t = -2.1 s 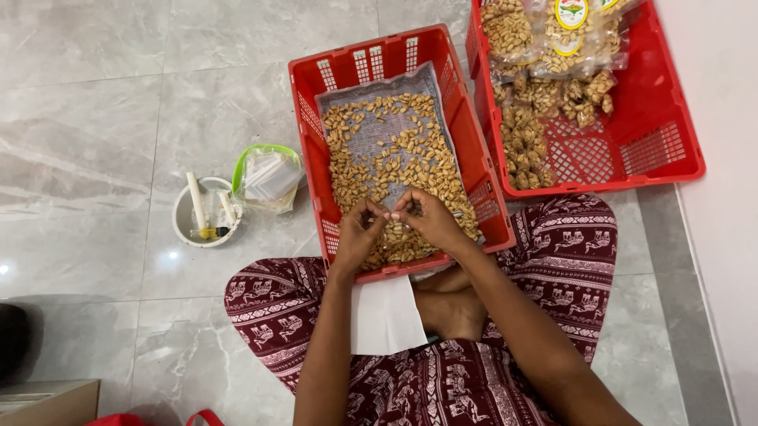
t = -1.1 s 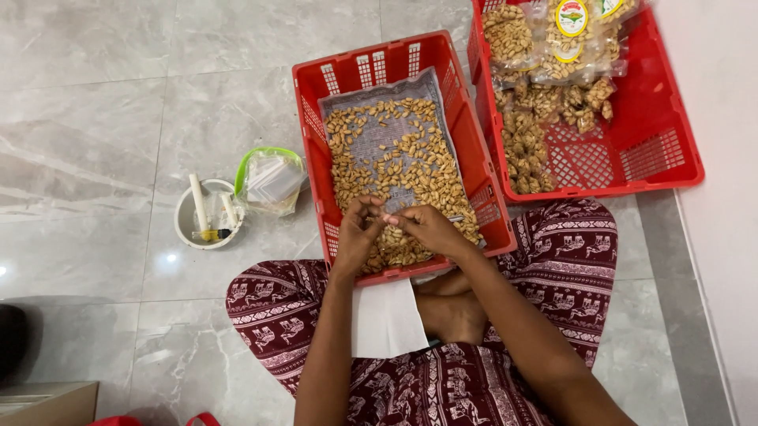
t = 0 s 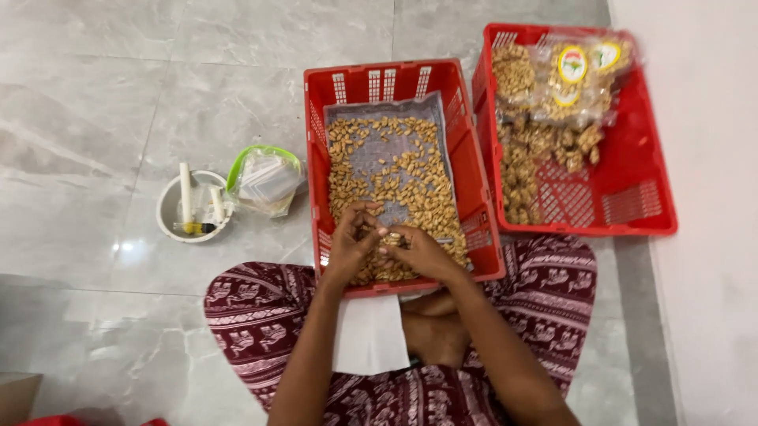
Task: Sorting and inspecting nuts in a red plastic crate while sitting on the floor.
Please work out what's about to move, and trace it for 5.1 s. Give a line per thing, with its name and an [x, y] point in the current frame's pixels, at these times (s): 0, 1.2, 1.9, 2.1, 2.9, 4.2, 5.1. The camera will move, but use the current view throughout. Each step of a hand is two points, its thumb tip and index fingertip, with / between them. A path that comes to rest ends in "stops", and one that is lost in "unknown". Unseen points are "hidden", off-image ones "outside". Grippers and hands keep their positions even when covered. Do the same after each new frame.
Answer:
small clear packet of nuts: [390, 240] [396, 226] [400, 231] [396, 230] [398, 236] [395, 242] [395, 235]
left hand: [387, 231]/[376, 205] [405, 231]/[388, 219] [395, 228]/[390, 221] stops
right hand: [387, 254]/[384, 241] [392, 234]/[390, 207] [395, 238]/[388, 227] [402, 243]/[397, 244] [401, 224]/[400, 222] [395, 222]/[396, 235] [391, 242]/[387, 236]

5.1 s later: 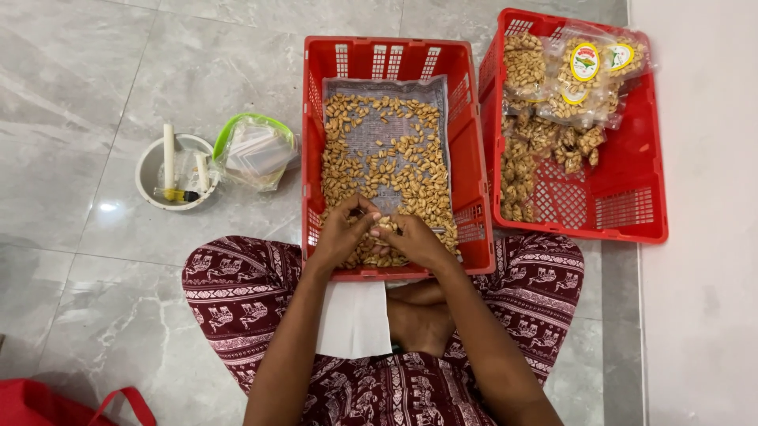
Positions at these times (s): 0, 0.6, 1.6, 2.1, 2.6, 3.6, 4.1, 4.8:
left hand: [380, 218]/[378, 214] [376, 209]/[367, 203] [388, 222]/[386, 211] [378, 220]/[379, 215] [382, 219]/[380, 215] [382, 221]/[380, 217] stops
right hand: [379, 233]/[375, 226] [373, 235]/[380, 200] [388, 217]/[387, 212] [387, 217]/[390, 203] [387, 219]/[388, 219] [382, 243]/[376, 232] [384, 218]/[383, 213] [389, 217]/[393, 219]

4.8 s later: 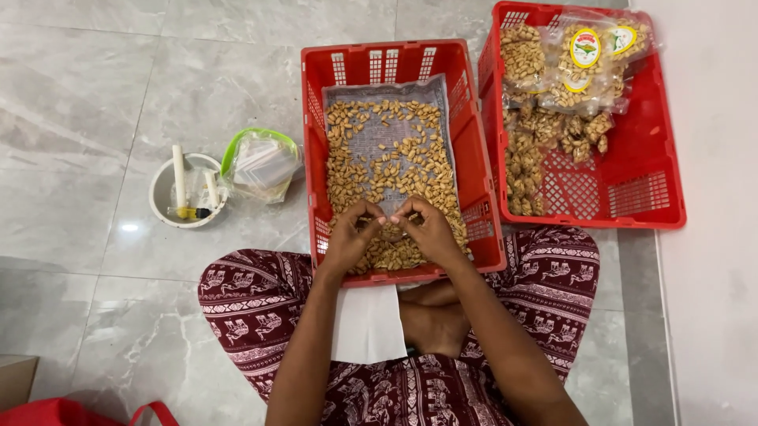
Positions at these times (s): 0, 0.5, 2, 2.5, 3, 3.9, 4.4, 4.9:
small clear packet of nuts: [390, 231] [386, 227] [388, 231] [391, 231] [392, 233] [556, 191] [527, 191] [524, 186]
right hand: [394, 217]/[399, 218] [392, 214]/[394, 208] [391, 220]/[391, 216] [395, 220]/[394, 217] [393, 224]/[394, 219] [564, 193]/[566, 191] [529, 197]/[536, 199] [549, 178]/[551, 173]

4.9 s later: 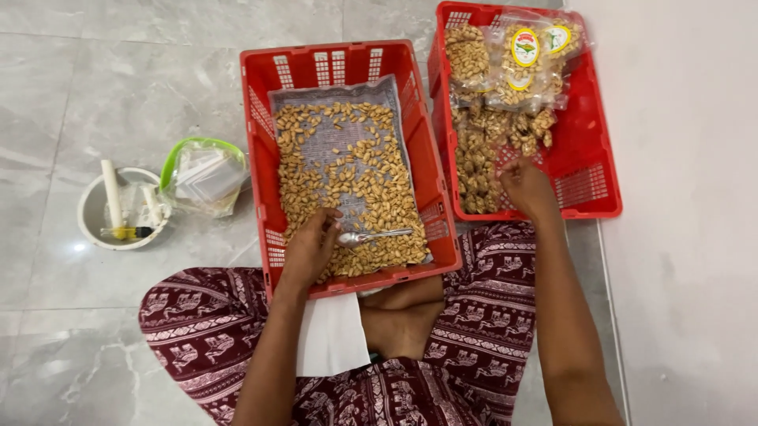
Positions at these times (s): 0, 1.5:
left hand: [337, 231]/[338, 219] [205, 182]/[199, 182]
right hand: [503, 178]/[504, 174] [404, 226]/[400, 216]

